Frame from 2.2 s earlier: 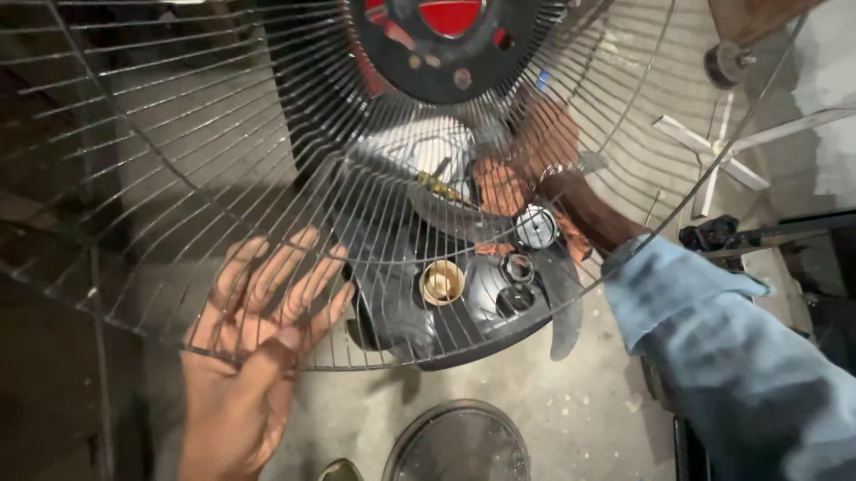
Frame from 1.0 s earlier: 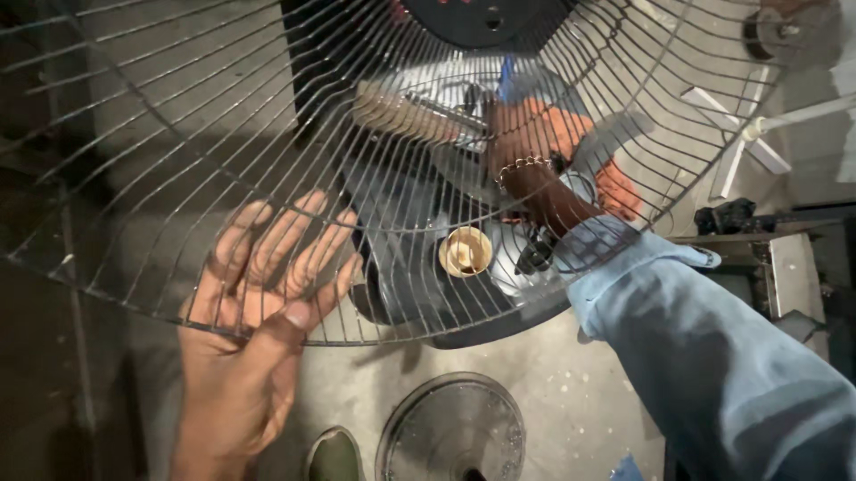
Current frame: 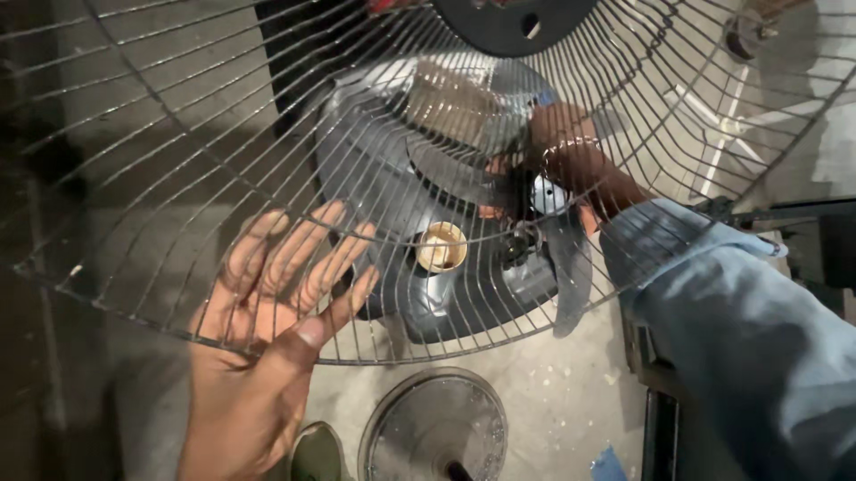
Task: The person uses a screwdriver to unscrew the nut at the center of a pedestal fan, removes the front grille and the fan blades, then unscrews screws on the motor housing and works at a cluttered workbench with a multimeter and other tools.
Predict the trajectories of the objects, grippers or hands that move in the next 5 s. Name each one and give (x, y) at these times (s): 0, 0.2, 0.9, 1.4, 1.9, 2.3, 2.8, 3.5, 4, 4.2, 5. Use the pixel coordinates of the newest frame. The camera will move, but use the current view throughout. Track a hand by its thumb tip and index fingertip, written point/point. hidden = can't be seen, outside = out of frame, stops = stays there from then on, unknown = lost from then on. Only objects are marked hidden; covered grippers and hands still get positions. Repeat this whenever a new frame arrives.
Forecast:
round wire fan grille: (502, 27) (488, 31) outside (557, 66) (464, 160) (450, 166) (513, 222) stops
wide paintbrush with black handle: (502, 120) (494, 121) (623, 38) (723, 203) (748, 219) (702, 219) (773, 270) hidden hidden hidden outside
orange cloth rag: (506, 180) (503, 176) (545, 73) (695, 258) (693, 266) (666, 251) (843, 386) hidden outside outside outside
blue-handled knife: (543, 107) (543, 99) outside (776, 222) (780, 248) (743, 227) (799, 258) hidden hidden hidden outside
left hand: (322, 317)/(283, 215) (322, 315)/(285, 220) (355, 347)/(320, 231) (391, 328)/(371, 254) (373, 299)/(359, 266) (371, 287)/(352, 265) (521, 285)/(450, 211) outside outside outside outside
right hand: (528, 130)/(519, 98) (518, 127)/(508, 96) (611, 67)/(607, 25) (748, 233)/(747, 205) (740, 259)/(762, 255) (692, 244)/(710, 238) (702, 244)/(704, 216) unknown

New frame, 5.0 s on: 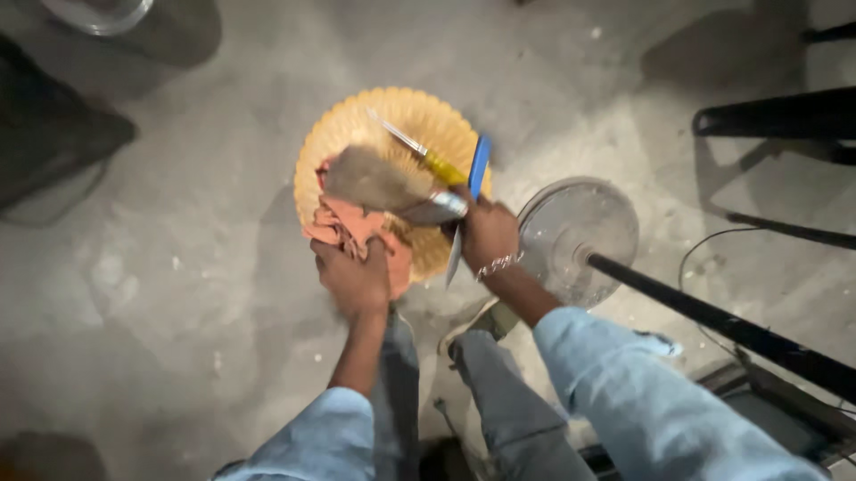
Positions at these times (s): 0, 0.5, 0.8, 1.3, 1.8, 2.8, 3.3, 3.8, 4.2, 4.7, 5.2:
wide paintbrush with black handle: (428, 203) (458, 233) (422, 221) (413, 220) stops
orange cloth rag: (358, 234) (341, 236) (332, 224) (323, 224) (325, 228) (333, 221) stops
blue-handled knife: (471, 194) (489, 196) (443, 177) (426, 170) (402, 162) (410, 173) stops
grey toothbrush: hidden hidden (390, 218) (379, 195) (396, 185) stops
left hand: (376, 235)/(327, 231) (350, 236)/(330, 235) (337, 229)/(333, 232) (366, 238)/(314, 232) (365, 245)/(318, 246) (501, 225)/(506, 164) (678, 142)/(737, 81) outside/(853, 121) outside outside/(841, 144) (679, 22)/(679, 12)
right hand: (446, 226)/(451, 190) (489, 227)/(475, 208) (454, 199)/(437, 189) (443, 207)/(415, 178) (444, 183)/(406, 176) (652, 162)/(658, 151) (792, 162)/(812, 179) (733, 160)/(818, 168) (764, 152)/(809, 154) (717, 147)/(747, 133) (637, 79)/(680, 54)

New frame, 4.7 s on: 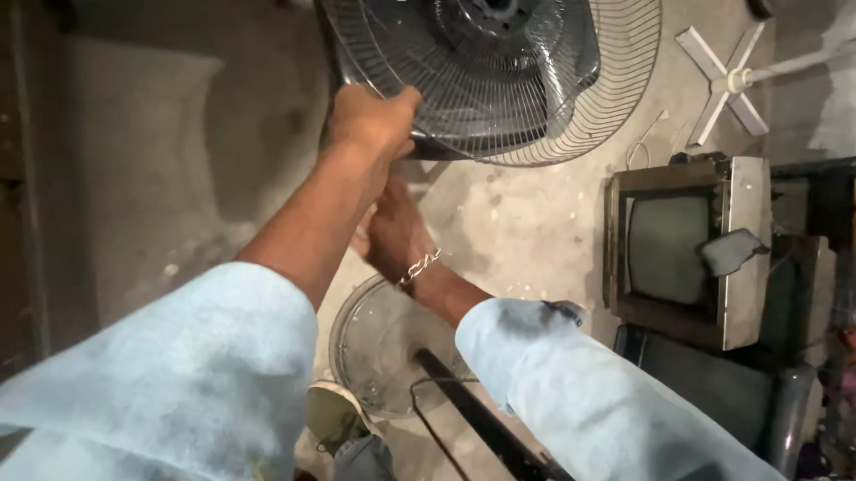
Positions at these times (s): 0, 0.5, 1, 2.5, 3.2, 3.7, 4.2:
small paper cup: (301, 199) (133, 388) outside outside outside outside outside
left hand: (415, 91)/(404, 105) (147, 344)/(139, 322) outside outside outside outside outside
right hand: (350, 228)/(346, 198) (217, 347)/(202, 305) outside outside outside outside outside

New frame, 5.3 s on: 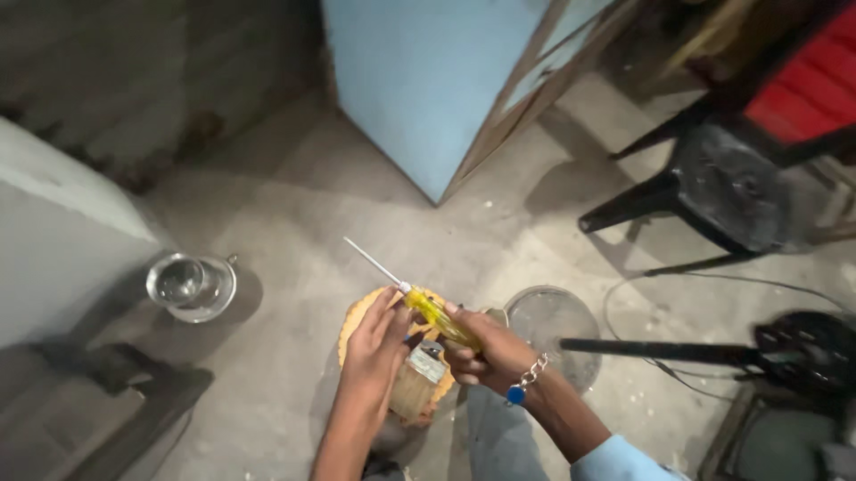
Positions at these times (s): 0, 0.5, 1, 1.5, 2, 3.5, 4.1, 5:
yellow-handled screwdriver: (412, 295) (561, 382) (763, 445) (810, 464) outside (851, 344) (846, 441) (809, 465)
black pedestal fan motor head: (809, 354) (809, 354) (809, 354) (809, 354) (809, 354) (790, 307) (777, 295) (769, 291)
left hand: (401, 309)/(397, 290) (524, 277)/(517, 294) (661, 330)/(656, 346) (725, 359)/(719, 373) (651, 326)/(647, 329) (730, 349)/(705, 286) (699, 329)/(680, 276) (701, 326)/(678, 272)
right hand: (448, 301)/(439, 330) (571, 379)/(510, 368) (710, 460)/(683, 429) (731, 477)/(705, 452) outside (755, 360)/(783, 331) (735, 441)/(788, 429) (698, 464)/(729, 446)

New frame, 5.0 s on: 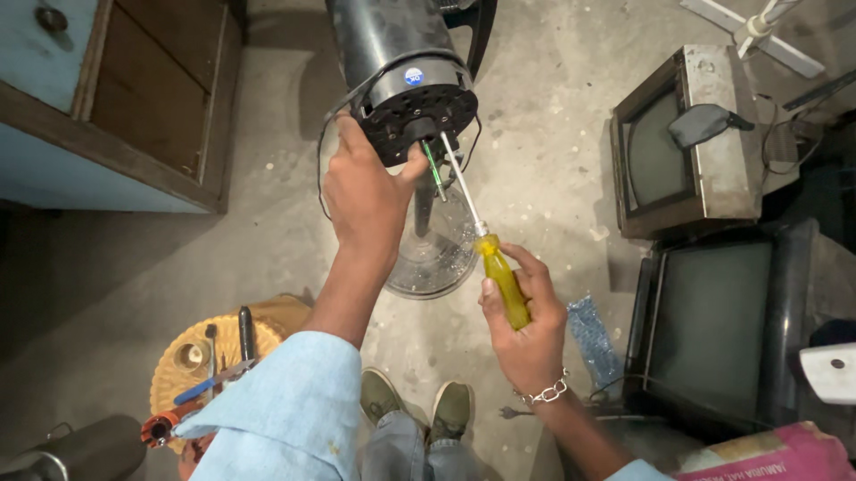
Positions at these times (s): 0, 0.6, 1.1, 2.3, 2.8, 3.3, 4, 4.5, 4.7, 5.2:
yellow-handled screwdriver: (486, 240) (475, 225) (485, 223) (546, 134) (540, 127) (568, 123) (514, 250) (524, 140) (503, 100) outside
black pedestal fan motor head: (401, 67) (404, 63) (403, 60) (400, 54) (416, 55) (419, 62) stops
black power cord with plug: (322, 140) (322, 140) (322, 140) (322, 140) (322, 140) (310, 26) (322, 146) hidden hidden outside
left hand: (417, 147)/(345, 116) (418, 156)/(349, 125) (416, 154)/(343, 122) (453, 106)/(365, 130) (440, 126)/(406, 109) (396, 67)/(409, 79) (304, 187)/(309, 181) outside outside outside
right hand: (486, 285)/(502, 244) (480, 267)/(496, 230) (492, 261)/(494, 230) (566, 178)/(606, 148) (566, 152)/(600, 136) (611, 118)/(642, 108) (523, 186)/(528, 162) outside outside outside

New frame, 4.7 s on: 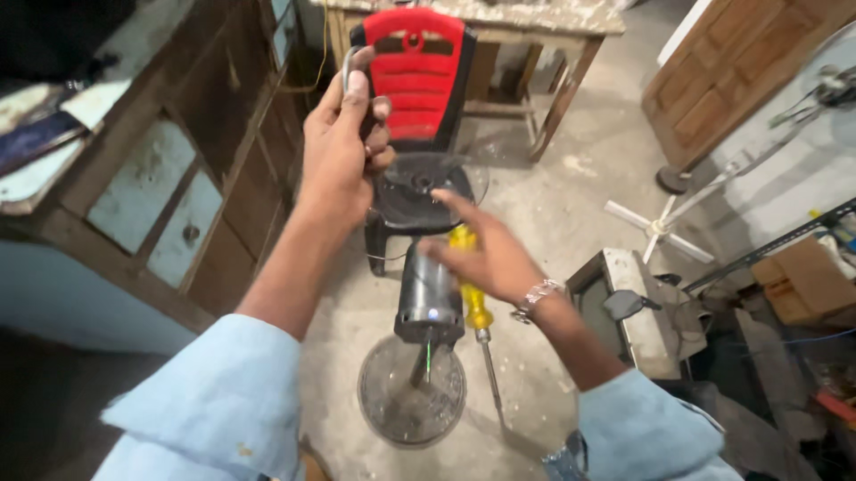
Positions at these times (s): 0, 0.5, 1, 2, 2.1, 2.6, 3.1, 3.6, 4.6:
yellow-handled screwdriver: (479, 321) (446, 245) (432, 228) (407, 197) (394, 187) (350, 168) (345, 152) (248, 64) (220, 24)
black power cord with plug: (352, 60) (364, 156) (359, 122) (315, 153) (348, 133) (387, 130) (345, 120) (253, 19) outside
left hand: (355, 77)/(369, 53) (284, 132)/(280, 132) (273, 102)/(335, 131) (318, 167)/(332, 164) (347, 166)/(353, 166) (356, 159)/(369, 177) (345, 157)/(355, 164) (244, 43)/(259, 54) (231, 19)/(219, 11)
right hand: (429, 251)/(435, 202) (431, 173)/(436, 178) (375, 187)/(361, 167) (379, 140)/(374, 141) (378, 114)/(377, 121) (410, 133)/(407, 148) (362, 112)/(358, 119) (274, 37)/(278, 31) outside

